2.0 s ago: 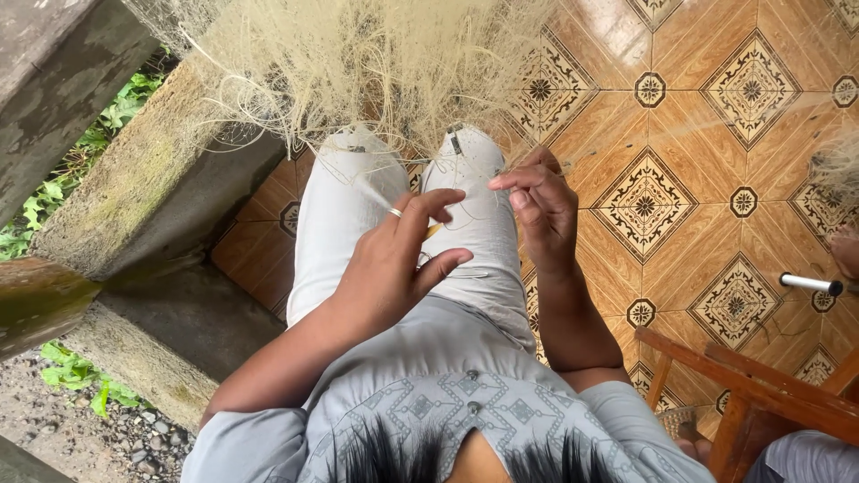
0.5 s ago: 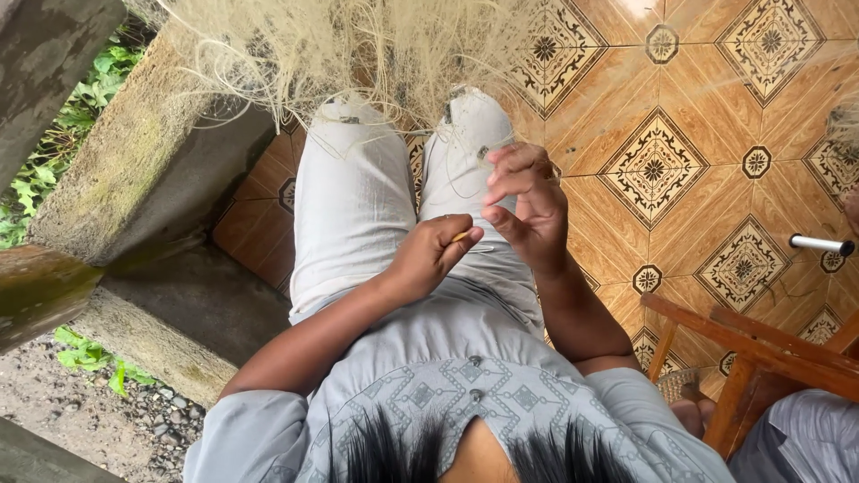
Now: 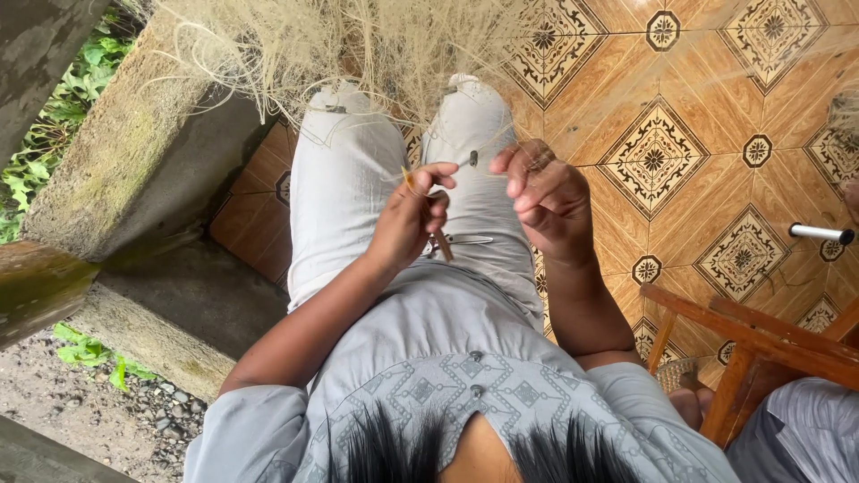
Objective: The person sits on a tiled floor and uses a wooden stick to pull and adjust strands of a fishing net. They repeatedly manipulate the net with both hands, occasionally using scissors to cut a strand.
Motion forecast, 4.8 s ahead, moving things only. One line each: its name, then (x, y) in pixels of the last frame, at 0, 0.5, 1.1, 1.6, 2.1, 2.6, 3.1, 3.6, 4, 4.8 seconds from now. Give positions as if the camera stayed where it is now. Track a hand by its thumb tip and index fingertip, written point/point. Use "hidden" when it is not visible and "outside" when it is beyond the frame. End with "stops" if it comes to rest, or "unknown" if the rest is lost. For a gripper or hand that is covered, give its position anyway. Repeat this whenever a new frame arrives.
wooden netting needle: (428, 216) (447, 203) (478, 182) (412, 175) (401, 168) (390, 158) (389, 157) (399, 160) (376, 137) (372, 132)
pale nylon fishing net: (356, 47) (353, 26) (366, 24) (350, 11) outside outside (329, 5) (332, 3) outside outside
left hand: (425, 173)/(453, 169) (487, 256)/(481, 280) (463, 135)/(537, 143) (376, 113)/(402, 130) (360, 103)/(384, 117) (360, 96)/(380, 107) (376, 97)/(395, 112) (402, 109)/(420, 122) (395, 114)/(413, 129) (388, 108)/(407, 124)
right hand: (524, 214)/(521, 207) (610, 212)/(594, 206) (601, 232)/(568, 239) (593, 143)/(593, 130) (605, 137)/(619, 119) (605, 141)/(613, 121) (586, 140)/(606, 133) (570, 143)/(566, 158) (578, 136)/(591, 84) (626, 116)/(629, 91)

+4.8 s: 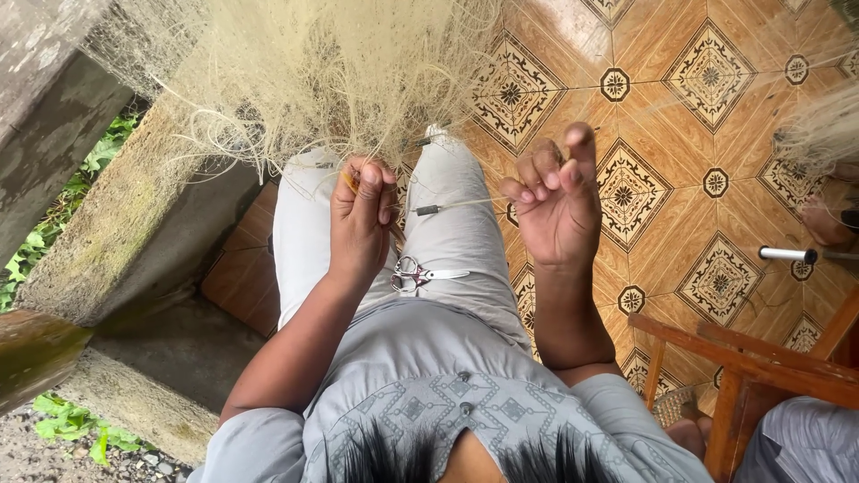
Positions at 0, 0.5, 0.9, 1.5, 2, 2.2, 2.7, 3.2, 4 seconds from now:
wooden netting needle: (356, 186) (347, 198) (347, 211) (357, 213) (374, 204) (394, 208) (377, 232) (395, 233) (453, 218)
pale nylon fishing net: (306, 78) (307, 81) (309, 87) (312, 91) (321, 92) (332, 105) (342, 130) (337, 128) (340, 104)
left hand: (369, 166)/(387, 178) (363, 171)/(380, 184) (363, 189)/(382, 201) (364, 193)/(383, 205) (367, 192)/(386, 204) (401, 207)/(405, 185) (385, 249)/(391, 228) (392, 228)/(388, 217) (398, 299)/(403, 288)
right hand: (573, 163)/(573, 142) (538, 179)/(529, 169) (526, 180)/(525, 172) (546, 175)/(540, 176) (544, 183)/(536, 184) (543, 186)/(535, 185) (511, 199)/(503, 201) (498, 196)/(491, 196) (538, 187)/(526, 190)

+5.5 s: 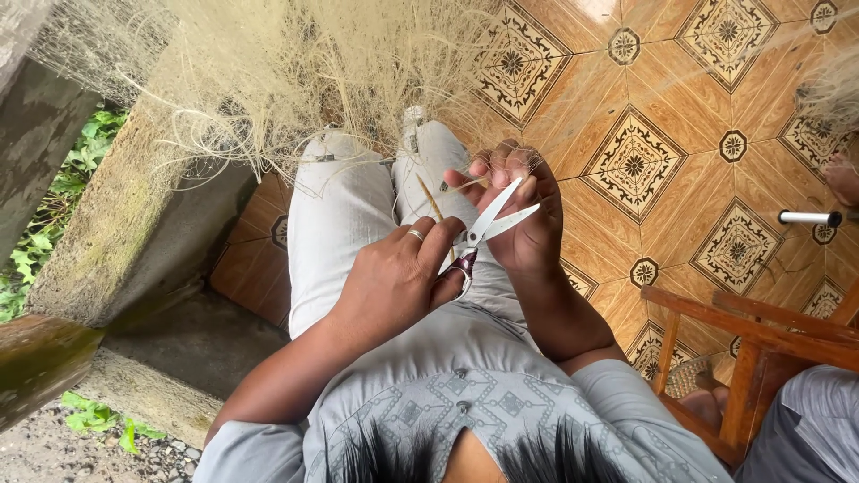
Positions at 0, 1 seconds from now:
left hand: (461, 265)/(455, 230) (443, 250)/(458, 217)

